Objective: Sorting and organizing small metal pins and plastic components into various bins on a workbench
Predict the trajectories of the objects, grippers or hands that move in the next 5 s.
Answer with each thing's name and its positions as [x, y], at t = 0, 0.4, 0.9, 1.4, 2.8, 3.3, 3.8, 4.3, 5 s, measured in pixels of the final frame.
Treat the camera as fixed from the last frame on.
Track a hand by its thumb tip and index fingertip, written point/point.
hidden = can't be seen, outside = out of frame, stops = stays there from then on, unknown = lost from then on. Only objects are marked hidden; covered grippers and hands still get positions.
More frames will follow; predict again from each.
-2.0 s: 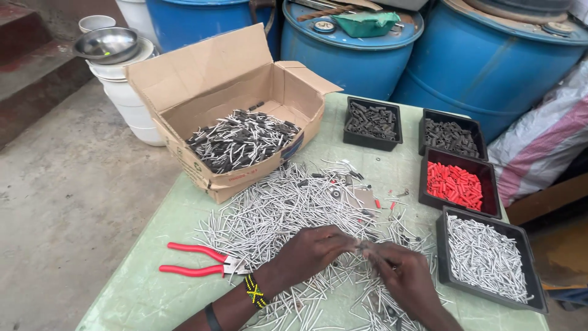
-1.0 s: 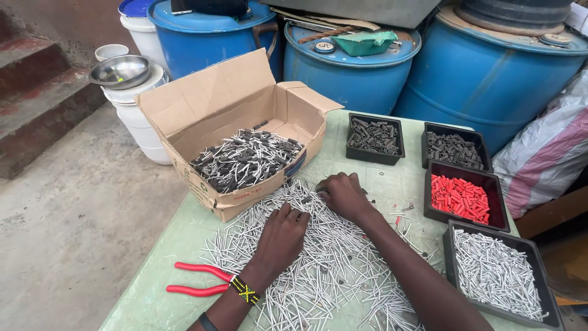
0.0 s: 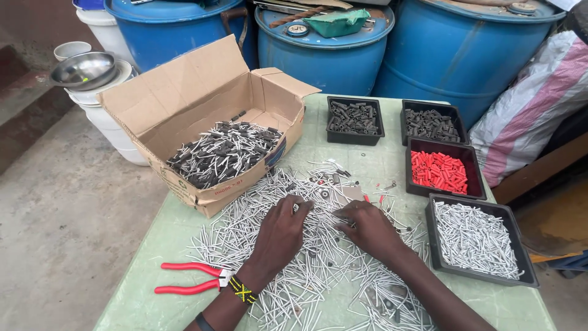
black plastic connector with metal pins: hidden hidden [326, 222] [332, 224] [338, 229] [342, 234] stops
left hand: [300, 216]/[311, 205] [298, 220]/[312, 207] [315, 227]/[329, 216] [318, 230]/[333, 218] [327, 229]/[342, 222] [331, 232]/[343, 225] [338, 236]/[338, 227] [341, 242]/[341, 219] [341, 241]/[338, 220]
right hand: [336, 226]/[336, 216] [338, 216]/[337, 206] [360, 227]/[358, 235] [356, 231]/[353, 224] [355, 238]/[355, 231] [353, 244]/[350, 236] [353, 245]/[350, 233] [354, 242]/[349, 224] [351, 242]/[356, 235]

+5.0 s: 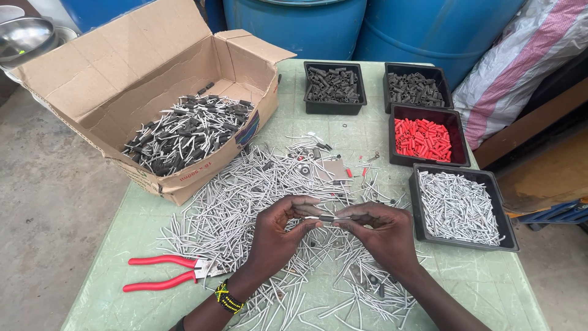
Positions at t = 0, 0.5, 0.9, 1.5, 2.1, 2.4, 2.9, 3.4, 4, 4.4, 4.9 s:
black plastic connector with metal pins: [326, 218] [314, 207] [315, 206] [319, 209] [323, 215] [320, 210] [322, 219] [163, 76] hidden hidden hidden
left hand: [322, 224]/[318, 201] [309, 210]/[313, 201] [309, 210]/[311, 201] [313, 213]/[317, 203] [316, 217]/[319, 208] [313, 216]/[314, 206] [320, 224]/[315, 217] [172, 84]/[163, 71] [253, 163]/[262, 163] [277, 165]/[279, 161] [325, 226]/[326, 210]
right hand: [334, 224]/[338, 215] [344, 215]/[349, 204] [344, 216]/[352, 208] [345, 216]/[345, 210] [339, 222]/[332, 213] [339, 223]/[332, 215] [331, 229]/[334, 219] [350, 243]/[344, 235] [316, 269]/[304, 258] [336, 233]/[333, 227] [330, 224]/[339, 193]

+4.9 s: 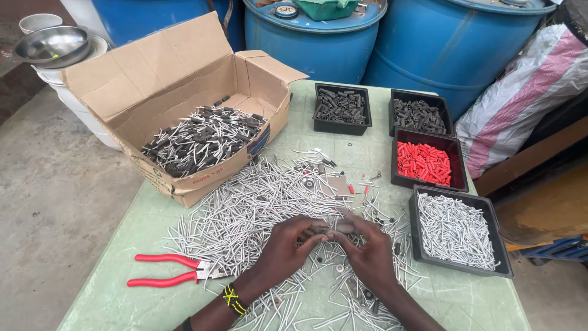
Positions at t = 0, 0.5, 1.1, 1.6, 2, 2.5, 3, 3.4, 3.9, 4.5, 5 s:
black plastic connector with metal pins: [323, 232] [323, 226] [325, 228] [331, 234] [328, 233] [327, 233] [322, 229] [324, 231] [329, 237] [325, 230] [315, 223]
left hand: [325, 237]/[326, 222] [324, 236]/[323, 219] [325, 235]/[325, 223] [321, 236]/[328, 234] [320, 234]/[327, 232] [321, 236]/[326, 235] [315, 232]/[321, 227] [316, 231]/[322, 228] [323, 238]/[327, 232] [317, 232]/[321, 226] [310, 224]/[314, 219]
right hand: [329, 236]/[340, 207] [340, 233]/[336, 235] [349, 230]/[346, 220] [338, 240]/[337, 231] [337, 239]/[336, 233] [341, 241]/[338, 234] [348, 232]/[342, 225] [348, 231]/[348, 220] [340, 244]/[334, 232] [339, 237]/[334, 225] [345, 248]/[344, 240]

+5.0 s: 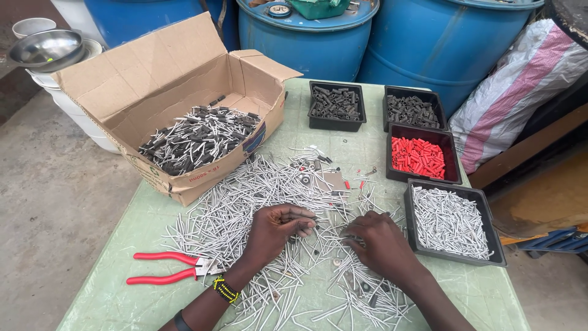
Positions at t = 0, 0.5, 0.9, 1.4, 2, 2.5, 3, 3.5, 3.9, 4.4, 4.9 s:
black plastic connector with metal pins: [313, 219] [314, 225] [314, 223] [319, 226] [323, 227] [323, 233] [323, 230] [308, 154] [241, 123] hidden hidden
thin metal pin: hidden [336, 234] [343, 209] [332, 223] hidden hidden hidden hidden hidden hidden hidden
left hand: [308, 220]/[312, 215] [308, 219]/[313, 215] [311, 221]/[314, 217] [314, 226]/[320, 220] [319, 227]/[323, 222] [321, 233]/[324, 229] [307, 232]/[326, 225] [279, 197]/[273, 171] [253, 196]/[259, 192] [252, 196]/[260, 192] [298, 195]/[296, 192]
right hand: [343, 243]/[342, 235] [340, 239]/[340, 233] [356, 217]/[353, 207] [341, 227]/[339, 219] [333, 236]/[327, 225] [333, 241]/[324, 225] [330, 234]/[319, 227] [307, 147]/[306, 146] [235, 127]/[228, 116] [341, 246]/[337, 216] [352, 240]/[349, 229]

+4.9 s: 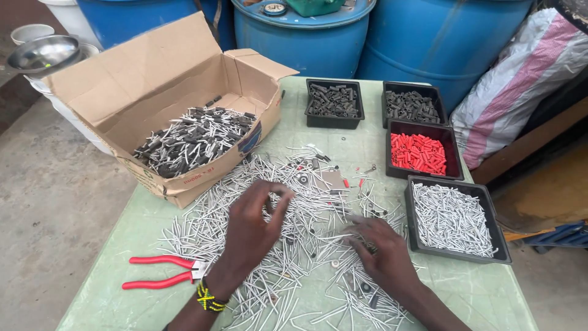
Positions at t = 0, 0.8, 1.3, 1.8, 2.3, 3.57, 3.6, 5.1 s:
thin metal pin: hidden [335, 260] [327, 262] [326, 265] [327, 261] [357, 227] [356, 227] [345, 231]
left hand: [289, 196]/[287, 193] [317, 216]/[322, 207] [264, 164]/[261, 156] [270, 155]/[272, 157] [269, 161]/[275, 153] [336, 227]/[346, 216] [338, 230]/[347, 218] [329, 235]/[334, 230]
right hand: [347, 241]/[343, 229] [344, 256]/[342, 249] [338, 262]/[337, 258] [335, 265]/[332, 263] [338, 260]/[335, 256] [372, 240]/[372, 232] [370, 239]/[371, 231] [365, 239]/[357, 233]

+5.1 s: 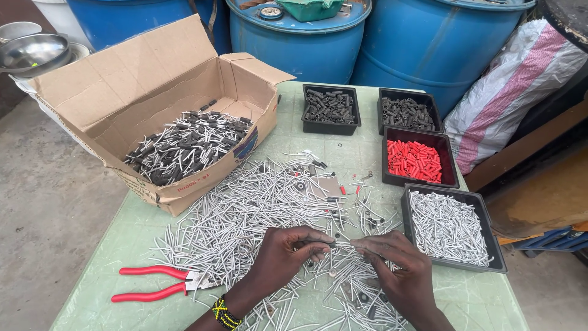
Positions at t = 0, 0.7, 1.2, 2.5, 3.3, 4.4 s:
black plastic connector with metal pins: [331, 244] [338, 250] [341, 251] [330, 242] [333, 250] [338, 249]
left hand: [328, 246]/[332, 241] [332, 253]/[334, 246] [336, 256]/[337, 248] [325, 246]/[325, 241] [328, 250]/[330, 246] [336, 254]/[336, 245]
right hand: [364, 250]/[356, 244] [349, 260]/[348, 248] [352, 257]/[343, 240] [368, 243]/[367, 234] [364, 246]/[362, 240] [345, 257]/[344, 246]

